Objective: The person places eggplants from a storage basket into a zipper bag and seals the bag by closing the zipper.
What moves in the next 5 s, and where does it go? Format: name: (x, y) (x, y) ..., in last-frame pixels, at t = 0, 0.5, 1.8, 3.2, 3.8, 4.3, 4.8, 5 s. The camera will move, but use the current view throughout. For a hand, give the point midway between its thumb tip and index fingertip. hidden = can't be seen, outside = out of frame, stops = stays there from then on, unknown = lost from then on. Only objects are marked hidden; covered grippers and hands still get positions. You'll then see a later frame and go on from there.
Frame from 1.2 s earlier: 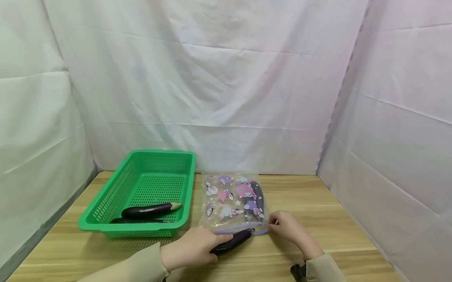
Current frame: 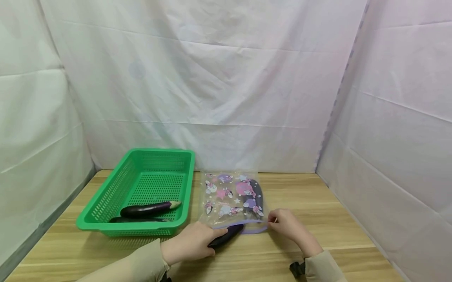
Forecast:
dark purple eggplant: (223, 238) (223, 235) (231, 231) (237, 229) (240, 223) (240, 221) (241, 213) (241, 207)
left hand: (220, 245) (220, 242) (226, 243) (239, 242) (239, 242) (239, 241) (241, 233) (240, 228)

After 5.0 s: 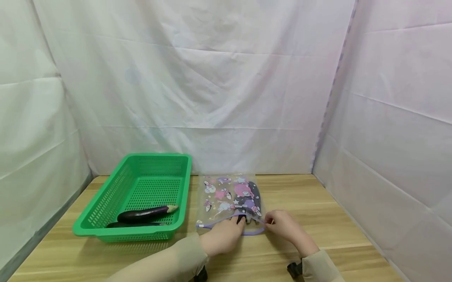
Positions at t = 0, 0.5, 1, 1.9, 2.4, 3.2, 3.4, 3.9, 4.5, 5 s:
left hand: (240, 229) (240, 223) (242, 218) (243, 237) (249, 255) (202, 233) (184, 215) (146, 201) (140, 213) (137, 215)

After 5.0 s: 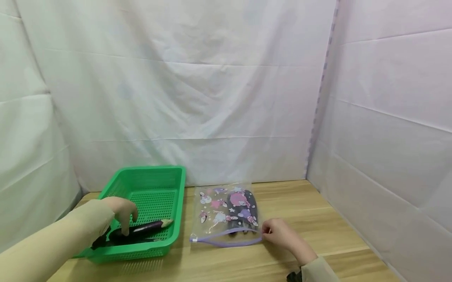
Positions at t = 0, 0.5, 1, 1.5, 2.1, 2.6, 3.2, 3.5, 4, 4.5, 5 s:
purple eggplant with pale stem: (141, 231) (142, 229) (142, 221) (145, 213) (145, 213) (144, 205) (145, 192) (143, 189) stops
left hand: (129, 231) (134, 236) (138, 225) (147, 213) (149, 215) (149, 206) (149, 194) stops

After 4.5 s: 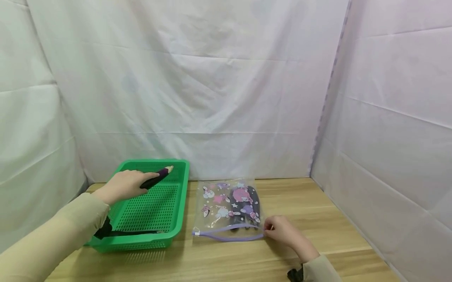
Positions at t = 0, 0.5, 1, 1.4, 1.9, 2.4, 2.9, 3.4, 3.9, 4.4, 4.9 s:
purple eggplant with pale stem: (146, 183) (147, 183) (148, 183) (152, 182) (156, 183) (160, 183) (164, 186) (168, 188) (172, 190) (180, 196) (187, 203)
left hand: (151, 185) (152, 184) (153, 186) (156, 184) (160, 185) (164, 185) (168, 189) (171, 191) (174, 194) (181, 201) (188, 208)

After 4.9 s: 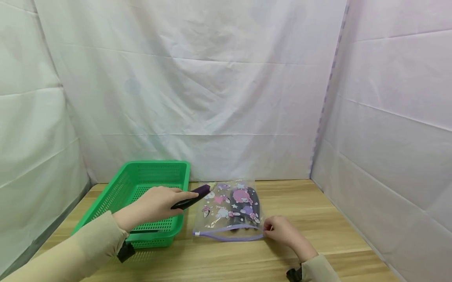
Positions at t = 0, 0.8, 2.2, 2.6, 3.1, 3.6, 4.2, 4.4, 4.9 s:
purple eggplant with pale stem: (187, 201) (200, 216) (213, 251) (209, 251) (208, 248) (210, 243) (215, 238) stops
left hand: (188, 206) (200, 223) (214, 258) (209, 256) (209, 255) (211, 250) (214, 246) stops

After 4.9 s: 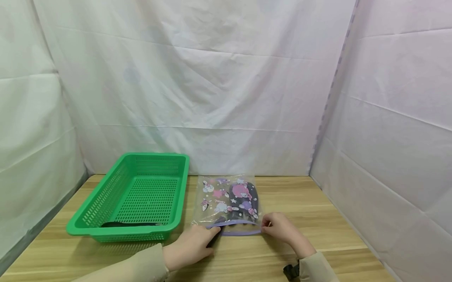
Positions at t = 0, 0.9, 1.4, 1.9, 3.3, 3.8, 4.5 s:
purple eggplant with pale stem: (215, 233) (213, 234) (214, 233) (217, 230) (220, 226) (224, 216) (226, 207)
left hand: (215, 243) (210, 247) (210, 247) (213, 244) (216, 243) (221, 240) (223, 231)

